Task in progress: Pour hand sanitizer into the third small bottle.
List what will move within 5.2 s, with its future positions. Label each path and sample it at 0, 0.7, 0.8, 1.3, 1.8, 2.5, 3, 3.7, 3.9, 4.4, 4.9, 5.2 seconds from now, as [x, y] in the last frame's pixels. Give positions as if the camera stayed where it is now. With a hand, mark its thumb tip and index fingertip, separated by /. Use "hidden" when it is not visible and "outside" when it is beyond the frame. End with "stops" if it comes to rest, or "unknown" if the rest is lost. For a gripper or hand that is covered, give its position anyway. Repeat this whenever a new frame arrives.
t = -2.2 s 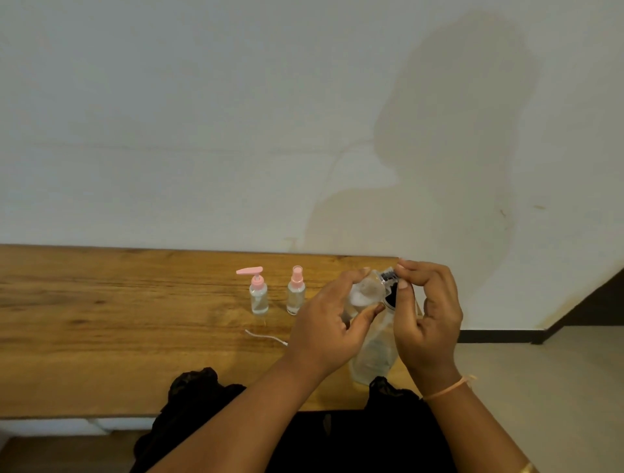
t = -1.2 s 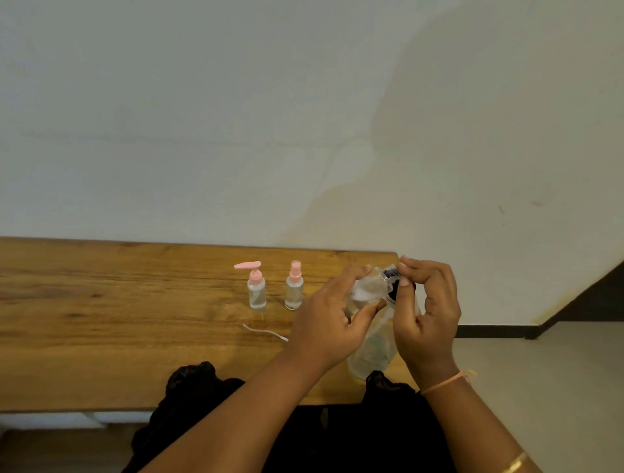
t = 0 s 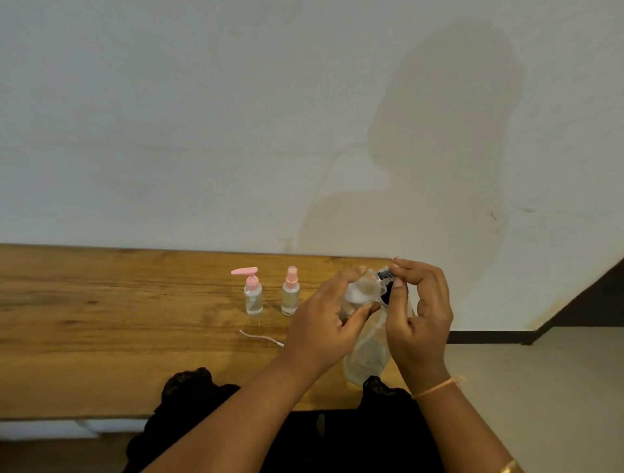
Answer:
right hand: [405, 279]/[392, 268] [406, 280]/[393, 270] [405, 282]/[391, 274] [403, 279]/[389, 272] [406, 281]/[392, 274] [404, 282]/[392, 271] [406, 285]/[395, 274] [406, 292]/[392, 271] [408, 289]/[394, 272] [409, 293]/[396, 273] [414, 292]/[394, 273] [414, 289]/[394, 272]

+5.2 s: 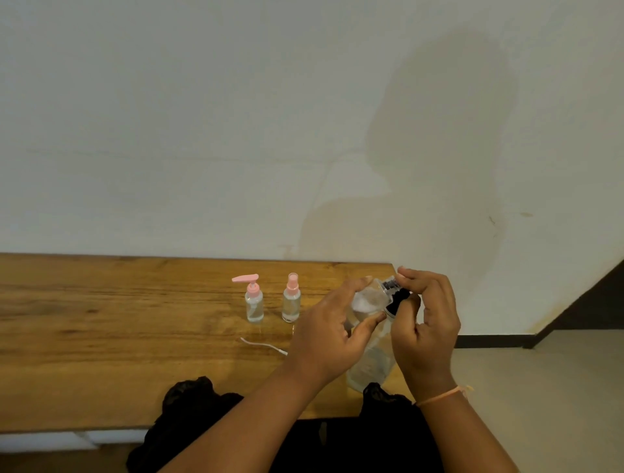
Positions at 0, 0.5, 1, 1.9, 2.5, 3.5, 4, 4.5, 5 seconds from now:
left hand: [386, 313]/[372, 276] [387, 317]/[375, 279] [389, 319]/[374, 281] [387, 317]/[375, 281] [389, 316]/[377, 281] [391, 319]/[377, 288] [388, 315]/[376, 284] stops

